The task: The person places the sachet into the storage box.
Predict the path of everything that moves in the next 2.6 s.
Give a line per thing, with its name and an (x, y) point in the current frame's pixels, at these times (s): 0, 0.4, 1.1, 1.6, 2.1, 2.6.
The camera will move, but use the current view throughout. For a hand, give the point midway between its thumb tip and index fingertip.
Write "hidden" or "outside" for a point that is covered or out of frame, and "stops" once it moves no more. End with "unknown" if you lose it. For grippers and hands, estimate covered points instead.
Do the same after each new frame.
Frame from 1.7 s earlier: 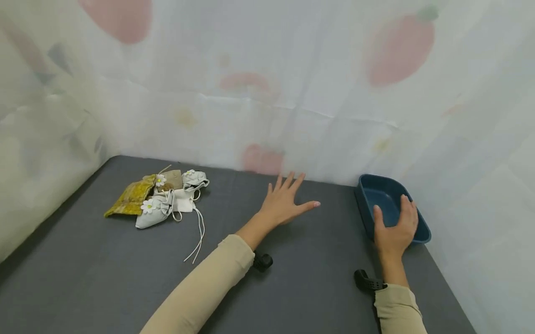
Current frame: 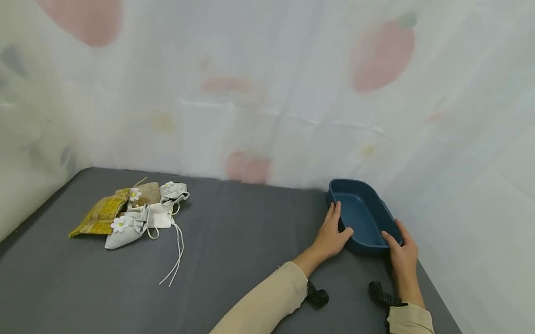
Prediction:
blue storage box: (363, 217) (349, 215) (318, 212) (287, 208) (256, 207) (245, 205)
left hand: (340, 215) (324, 213) (290, 209) (260, 205) (224, 203) (214, 203)
right hand: (388, 226) (370, 223) (336, 221) (306, 220) (275, 218) (264, 205)

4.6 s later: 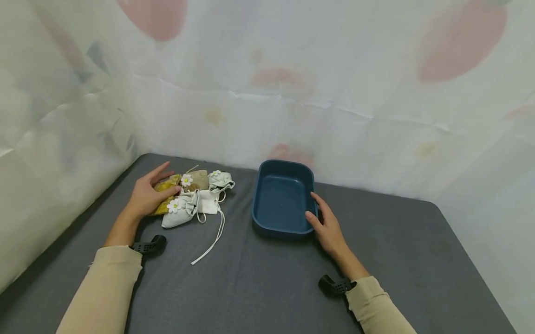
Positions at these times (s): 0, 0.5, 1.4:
left hand: (167, 174) (151, 162) (171, 174)

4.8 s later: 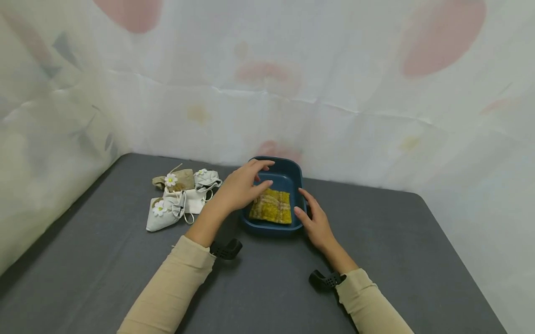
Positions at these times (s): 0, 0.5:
left hand: (268, 174) (253, 173)

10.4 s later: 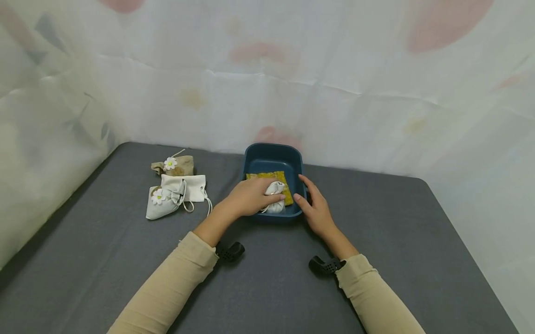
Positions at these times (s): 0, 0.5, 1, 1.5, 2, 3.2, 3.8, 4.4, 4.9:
left hand: (277, 191) (278, 187) (274, 181) (271, 181) (272, 181) (269, 179) (268, 178) (270, 180) (271, 182)

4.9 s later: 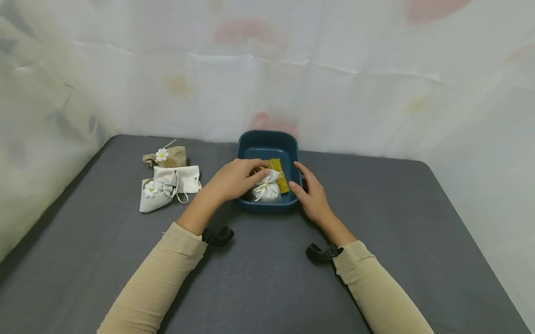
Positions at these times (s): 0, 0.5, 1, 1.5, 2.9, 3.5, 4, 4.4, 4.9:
left hand: (265, 171) (265, 171) (266, 172) (269, 182) (266, 179) stops

